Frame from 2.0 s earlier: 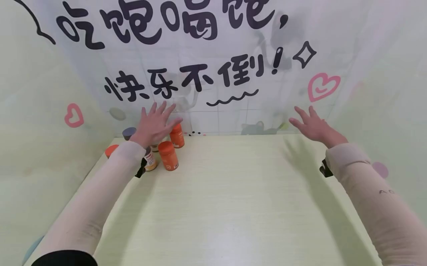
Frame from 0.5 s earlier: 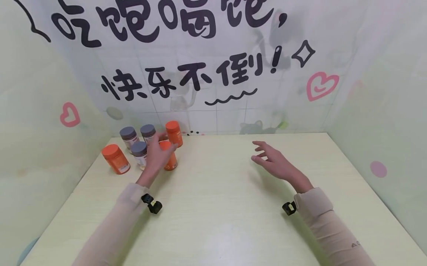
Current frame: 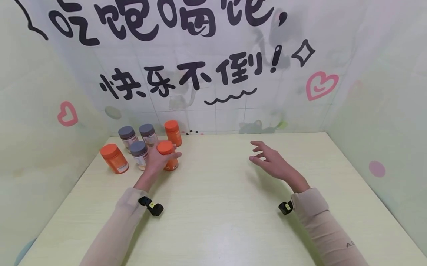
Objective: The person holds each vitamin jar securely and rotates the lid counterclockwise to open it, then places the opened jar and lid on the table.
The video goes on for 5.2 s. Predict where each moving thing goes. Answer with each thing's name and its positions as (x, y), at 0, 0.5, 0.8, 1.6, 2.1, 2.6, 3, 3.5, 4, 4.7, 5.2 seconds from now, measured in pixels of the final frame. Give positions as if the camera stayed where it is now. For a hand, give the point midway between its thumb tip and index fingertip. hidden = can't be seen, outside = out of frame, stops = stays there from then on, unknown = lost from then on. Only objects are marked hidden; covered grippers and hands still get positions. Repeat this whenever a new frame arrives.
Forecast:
orange vitamin jar with orange lid: (167, 155) (180, 159) (190, 160) (213, 166) (222, 169) stops
left hand: (168, 147) (181, 156) (192, 157) (214, 167) (221, 172) stops
right hand: (244, 150) (242, 152) (238, 152) (226, 153) (221, 155) (219, 160) (226, 166) stops

